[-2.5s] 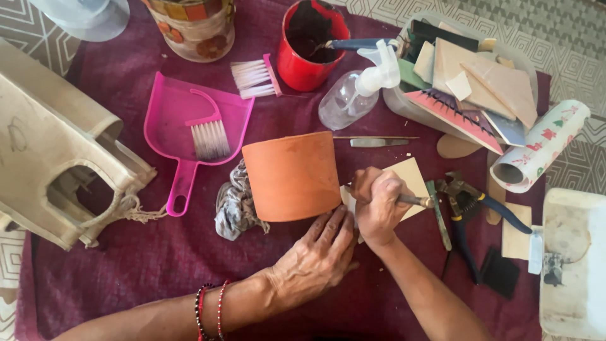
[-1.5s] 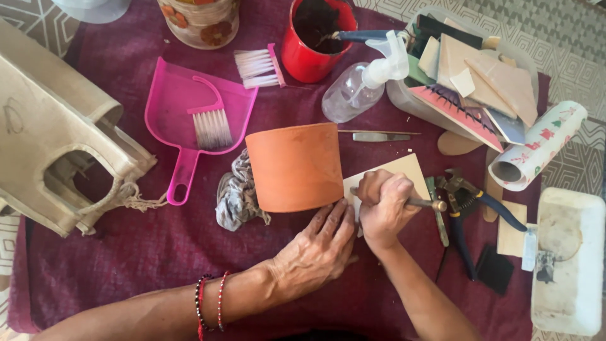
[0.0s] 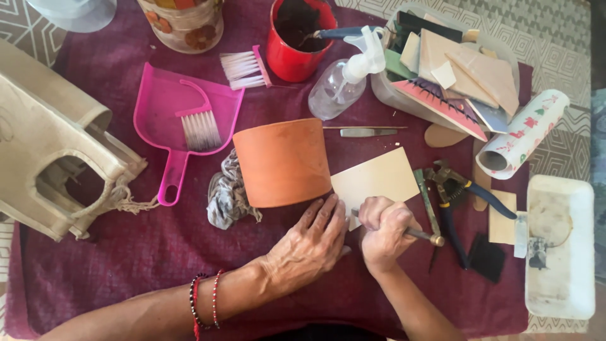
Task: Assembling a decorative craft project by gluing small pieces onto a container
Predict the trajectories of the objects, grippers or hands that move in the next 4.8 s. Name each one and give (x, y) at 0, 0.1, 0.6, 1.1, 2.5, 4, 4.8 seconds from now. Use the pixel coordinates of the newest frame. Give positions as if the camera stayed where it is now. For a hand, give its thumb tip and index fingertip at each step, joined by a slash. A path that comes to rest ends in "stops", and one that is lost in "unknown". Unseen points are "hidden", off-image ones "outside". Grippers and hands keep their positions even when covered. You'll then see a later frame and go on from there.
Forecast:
cream rectangular tile: (375, 186) (374, 185) (375, 186) (380, 186) (372, 207) (365, 206) (364, 207)
brass-ended tile scoring tool: (400, 228) (400, 231) (411, 244) (505, 212) (484, 199) (451, 195) (442, 193)
left hand: (349, 246)/(346, 212) (348, 246)/(347, 214) (349, 247)/(348, 218) (341, 244)/(357, 235) (378, 237)/(394, 211) stops
right hand: (400, 211)/(384, 226) (395, 212)/(384, 229) (415, 229)/(393, 242) (560, 200)/(496, 218) (505, 180)/(466, 198) (464, 181)/(431, 193) (445, 172)/(421, 191)

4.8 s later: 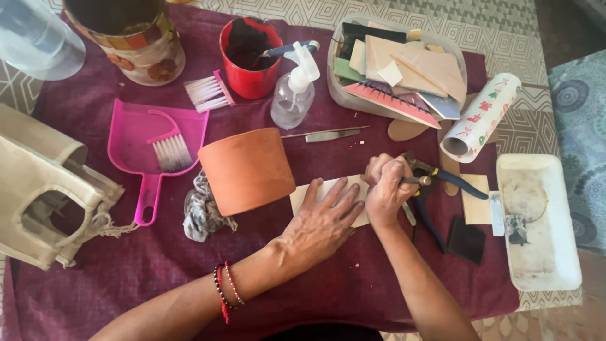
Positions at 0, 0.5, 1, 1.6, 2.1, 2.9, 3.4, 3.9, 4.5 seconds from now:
brass-ended tile scoring tool: (398, 180) (399, 177) (400, 183) (407, 193) (408, 206) (412, 225) (413, 235) (413, 187) (338, 144)
left hand: (352, 231)/(360, 206) (350, 231)/(359, 205) (350, 231)/(359, 205) (350, 231)/(358, 205) (351, 231)/(358, 205) (350, 231)/(359, 206) (350, 231)/(360, 208) (347, 231)/(358, 207) (253, 243)/(250, 253)
right hand: (396, 160)/(381, 181) (405, 159)/(387, 178) (406, 162)/(385, 183) (412, 173)/(391, 191) (415, 186)/(393, 204) (421, 204)/(397, 221) (422, 218)/(400, 234) (392, 181)/(401, 182) (356, 145)/(341, 134)

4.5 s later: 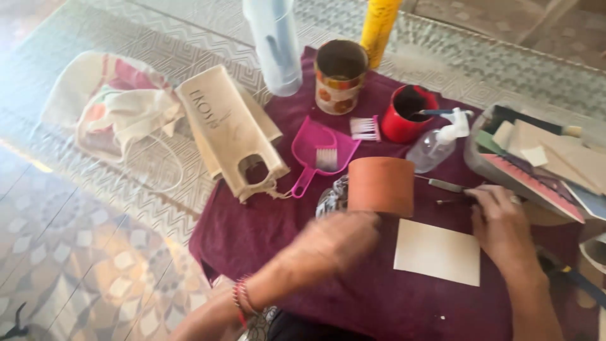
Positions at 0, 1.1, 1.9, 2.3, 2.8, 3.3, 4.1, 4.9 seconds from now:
cream rectangular tile: (437, 252) (437, 252) (437, 252) (437, 252) (437, 252) (437, 252) (437, 252) (449, 210)
brass-ended tile scoring tool: (461, 201) hidden (489, 204) stops
tall translucent plastic container: (274, 40) (300, 88) (296, 85) (290, 73) (274, 38) stops
blue-handled tile breaking pliers: (271, 47) (292, 84) (301, 104) (296, 71) (361, 137) (443, 221) (501, 313) (522, 318)
left hand: (370, 238)/(363, 245) (294, 118)/(294, 124) (304, 122)/(305, 130) (308, 94)/(304, 94) (272, 46)/(259, 7) (439, 236)/(472, 209) (460, 323)/(502, 278) (453, 188)/(465, 182)
right hand: (479, 207)/(467, 192) (374, 143)/(366, 132) (309, 98)/(308, 96) (299, 87)/(307, 76) unknown

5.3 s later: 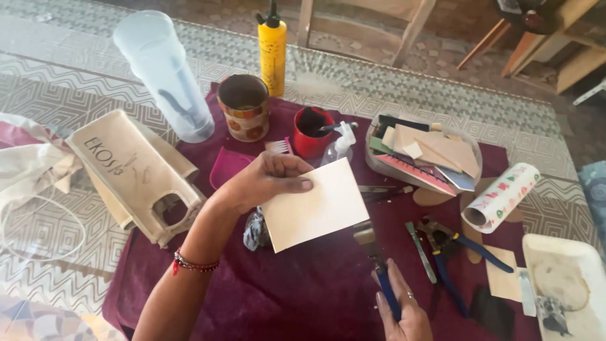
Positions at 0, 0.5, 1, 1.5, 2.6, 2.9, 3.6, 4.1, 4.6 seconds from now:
cream rectangular tile: (314, 205) (310, 214) (317, 223) (317, 225) (334, 231) (332, 237) (333, 205) (362, 174) (367, 178)
blue-handled tile breaking pliers: (380, 267) (369, 266) (371, 264) (372, 263) (382, 270) (386, 269) (415, 270) (409, 264) (384, 276)
thin cream tile strip: hidden hidden hidden hidden (368, 213) (370, 212) (392, 217) (380, 226) (371, 240)
left hand: (311, 186)/(321, 181) (307, 197)/(313, 193) (315, 207)/(315, 209) (316, 208)/(319, 211) (336, 216)/(330, 216) (336, 218)/(336, 217) (336, 184)/(334, 186) (347, 168)/(358, 150) (346, 163)/(357, 146)
right hand: (381, 295)/(391, 262) (371, 292)/(380, 258) (373, 291)/(378, 257) (375, 291)/(377, 259) (362, 298)/(377, 295) (389, 296)/(378, 284) (425, 300)/(417, 301) (440, 316)/(425, 264) (397, 305)/(391, 266)

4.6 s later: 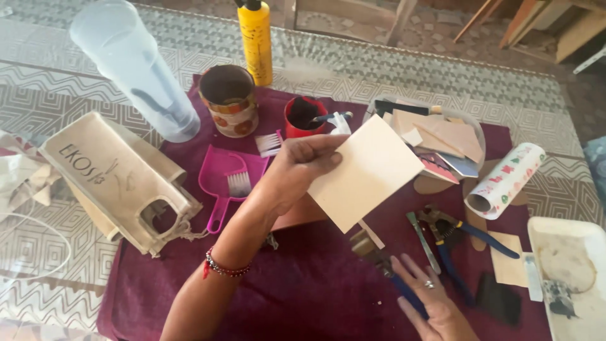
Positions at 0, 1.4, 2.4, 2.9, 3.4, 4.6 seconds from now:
cream rectangular tile: (365, 173) (373, 178) (373, 180) (378, 183) (378, 182) (393, 191)
blue-handled tile breaking pliers: (387, 271) (373, 259) (368, 259) (374, 261) (377, 261) (383, 263)
left hand: (342, 159)/(354, 139) (347, 167)/(362, 146) (344, 169)/(360, 148) (348, 172)/(364, 151) (348, 171)/(363, 150) (362, 183)/(377, 161)
right hand: (402, 301)/(395, 261) (383, 288)/(381, 247) (378, 289)/(379, 251) (385, 287)/(385, 246) (409, 297)/(386, 245) (380, 278)/(392, 265)

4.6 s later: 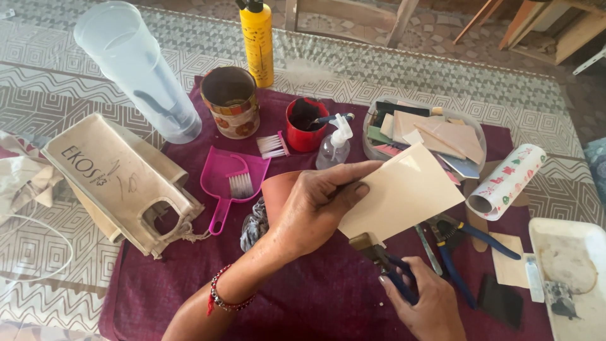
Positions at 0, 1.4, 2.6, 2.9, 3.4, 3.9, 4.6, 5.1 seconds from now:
cream rectangular tile: (398, 195) (417, 209) (384, 137) (299, 70) (462, 103) (421, 124) (406, 100) (401, 93)
blue-handled tile breaking pliers: (386, 266) (416, 269) (416, 239) (423, 247) stops
plastic tub of tile scraps: (428, 138) (428, 138) (428, 138) (428, 138) (428, 138) (445, 139) (421, 120) (417, 111)
left hand: (366, 187)/(381, 164) (374, 202)/(391, 190) (349, 153)/(348, 135) (282, 100)/(282, 73) (439, 82)/(451, 78) (418, 119)/(418, 106) (408, 120)/(426, 105) (406, 119)/(418, 102)
right hand: (383, 280)/(395, 268) (442, 294)/(450, 270) (412, 267)/(429, 255) (392, 256)/(402, 246) (390, 248)/(393, 234) (455, 183)/(446, 179) (449, 138)/(441, 139) (442, 129)/(441, 131)

